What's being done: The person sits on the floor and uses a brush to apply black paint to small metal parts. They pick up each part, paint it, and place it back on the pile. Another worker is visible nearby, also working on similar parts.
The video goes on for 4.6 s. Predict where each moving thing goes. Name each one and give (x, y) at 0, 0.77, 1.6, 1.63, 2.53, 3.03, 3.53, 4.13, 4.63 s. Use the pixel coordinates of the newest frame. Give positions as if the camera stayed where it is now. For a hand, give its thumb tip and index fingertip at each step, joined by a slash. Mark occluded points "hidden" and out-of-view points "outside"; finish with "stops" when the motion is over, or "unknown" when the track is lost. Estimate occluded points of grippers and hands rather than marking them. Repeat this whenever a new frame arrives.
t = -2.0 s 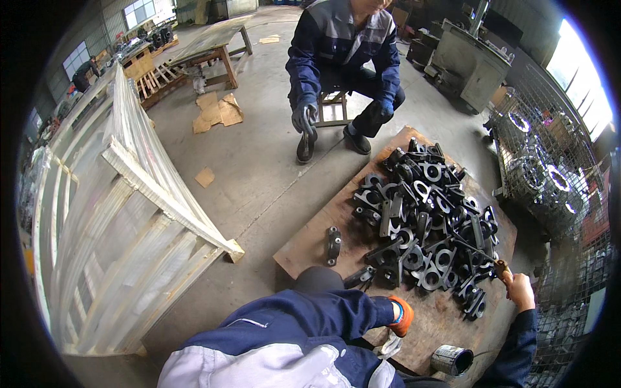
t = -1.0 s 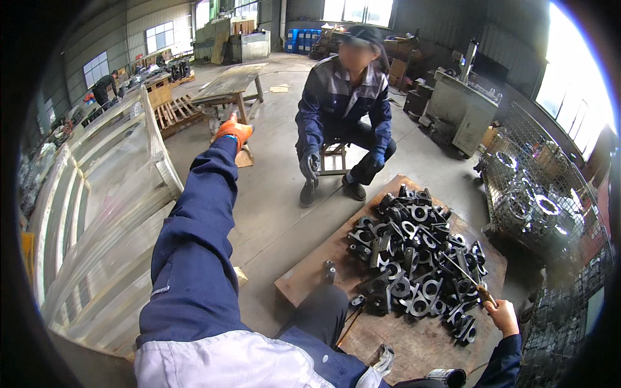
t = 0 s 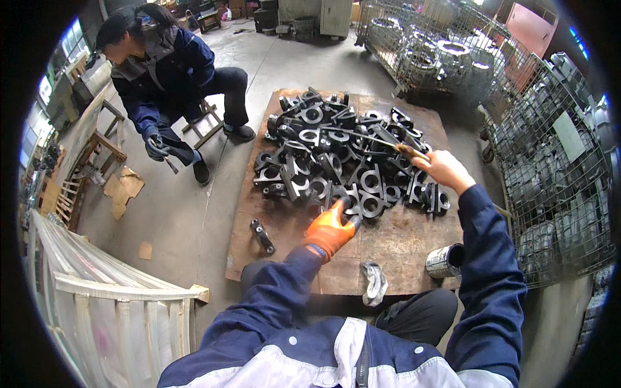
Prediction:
air blow gun with long nozzle: (408, 151) (398, 124) (447, 139) (448, 140) (444, 144) (437, 156) (395, 147) (393, 158) (427, 214)
left hand: (358, 219)/(349, 200) (355, 207)/(350, 188) (363, 210)/(357, 194) (363, 211)/(357, 194) (375, 233)/(366, 218) (376, 252)/(368, 240) (375, 251)/(368, 236) (375, 255)/(370, 242) (371, 274)/(367, 265)
right hand: (412, 161)/(429, 168) (396, 131)/(403, 137) (445, 145)/(453, 152) (446, 145)/(454, 153) (444, 153)/(457, 166) (437, 163)/(451, 170) (398, 154)/(412, 161) (398, 168)/(414, 174) (434, 219)/(448, 223)

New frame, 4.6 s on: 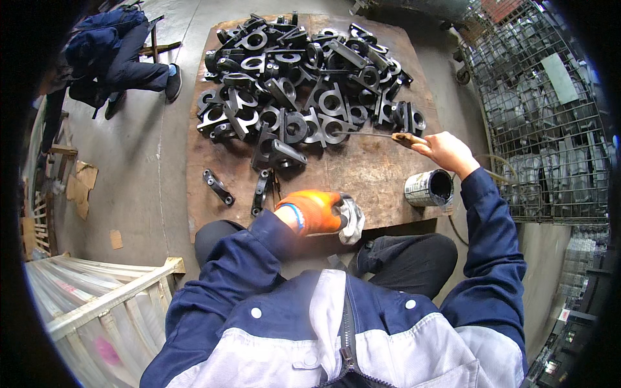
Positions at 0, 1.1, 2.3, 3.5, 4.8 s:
air blow gun with long nozzle: (406, 140) (392, 129) (332, 124) stops
white and grey work glove: (351, 220) (351, 220) (351, 220) (365, 177) (346, 221)
left hand: (344, 217)/(337, 204) (342, 222)/(339, 207) (336, 265)/(338, 254) (336, 256)/(331, 238) (340, 242)/(326, 245)
right hand: (413, 144)/(429, 148) (396, 141)/(405, 127) (358, 156)/(359, 156) (375, 187)/(389, 165) (338, 217)/(331, 206)

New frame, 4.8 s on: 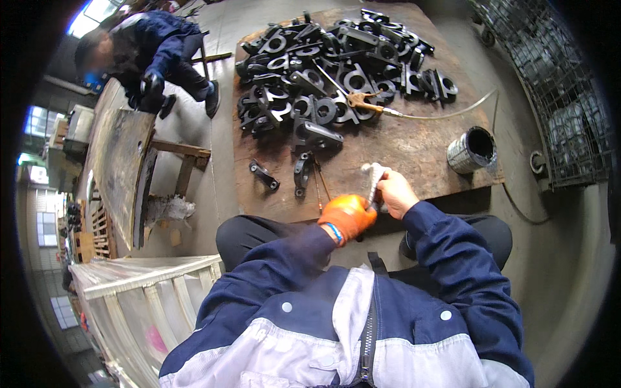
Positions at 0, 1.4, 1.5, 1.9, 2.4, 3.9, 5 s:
open can of black paint: (472, 150) (472, 150) (472, 150) (472, 150) (472, 150) (474, 154) (294, 122)
white and grey work glove: (374, 182) (360, 186) (359, 181) (361, 168) hidden hidden hidden
left hand: (374, 208)/(362, 214) (386, 228)/(370, 226) (383, 222)/(370, 220) (388, 222)/(379, 215) (391, 222)/(380, 219) (394, 214)/(392, 208) (384, 241)/(383, 237)
right hand: (374, 186)/(366, 176) (352, 163)/(336, 167) (350, 153)/(330, 162) (351, 139)/(329, 147) (353, 155)/(376, 140) (483, 159)/(484, 160) (315, 103)/(319, 104)

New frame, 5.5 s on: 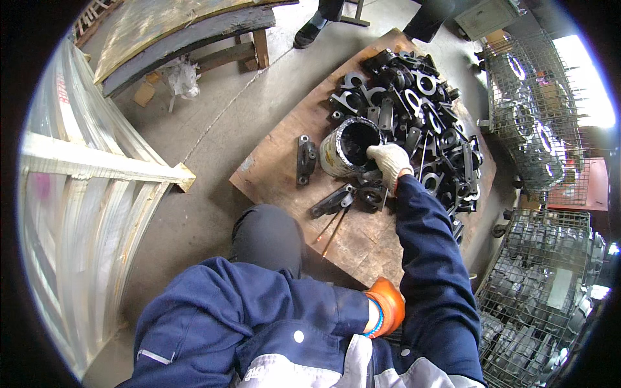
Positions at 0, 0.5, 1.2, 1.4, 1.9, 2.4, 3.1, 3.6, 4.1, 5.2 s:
thin wooden paintbrush: (335, 231) (335, 231) (336, 223) (339, 219) (410, 252) (423, 285) (447, 269) (452, 259) (437, 270) (431, 264)
left hand: (381, 325)/(382, 321) (378, 313)/(374, 309) (364, 320)/(360, 313) (363, 323)/(360, 313) (406, 235)/(411, 222) (405, 201)/(421, 209) (409, 212)/(420, 221) (411, 209)/(420, 212) (394, 218)/(402, 227) (363, 201)/(361, 203)
right hand: (371, 159)/(373, 157) (354, 151)/(356, 148) (325, 232)/(332, 239) (328, 234)/(332, 238) (394, 274)/(389, 271) (401, 298)/(414, 270) (461, 270)/(455, 256) (463, 264)/(459, 256) (451, 270)/(444, 261) (453, 250)/(435, 246)

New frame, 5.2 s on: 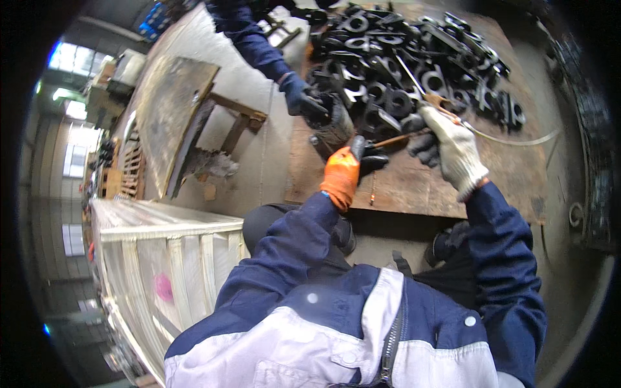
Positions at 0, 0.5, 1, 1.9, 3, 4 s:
thin wooden paintbrush: (403, 138) (400, 134) (396, 139) (409, 148) (448, 125) (426, 117)
black metal bearing bracket: (321, 148) (321, 148) (321, 148) (321, 148) (321, 155) (310, 161)
left hand: (351, 142)/(357, 145) (354, 133)/(369, 146) (338, 132)/(360, 139) (357, 141)/(371, 151) (315, 148)/(309, 155) (314, 163)/(317, 162)
right hand: (429, 109)/(413, 122) (435, 104)/(416, 117) (416, 121)/(399, 131) (420, 128)/(406, 136) (454, 118)/(447, 116) (427, 111)/(423, 111)

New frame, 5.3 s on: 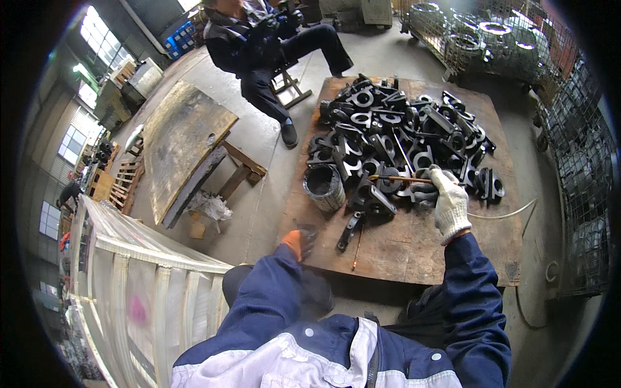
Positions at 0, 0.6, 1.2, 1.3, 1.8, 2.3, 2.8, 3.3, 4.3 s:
thin wooden paintbrush: (409, 179) (377, 168) (354, 164) (354, 163) (347, 129) (353, 145) (342, 150) (331, 154) (342, 165)
black metal bearing bracket: (307, 236) (225, 138) (232, 150) (236, 148) (247, 131) (255, 127) (254, 129) (237, 137) (241, 129)
left hand: (310, 231)/(312, 231) (227, 166)/(229, 179) (241, 159)/(242, 164) (247, 157)/(248, 162) (276, 147)/(276, 143) (295, 154)/(288, 141) (291, 157)/(288, 147) (250, 153)/(252, 153) (248, 147)/(254, 145)
right hand: (436, 168)/(428, 171) (410, 160)/(396, 164) (377, 152)/(374, 152) (376, 149)/(372, 151) (377, 121)/(373, 117) (363, 132)/(362, 136) (346, 135)/(348, 135) (339, 138)/(343, 144) (341, 168)/(350, 171)

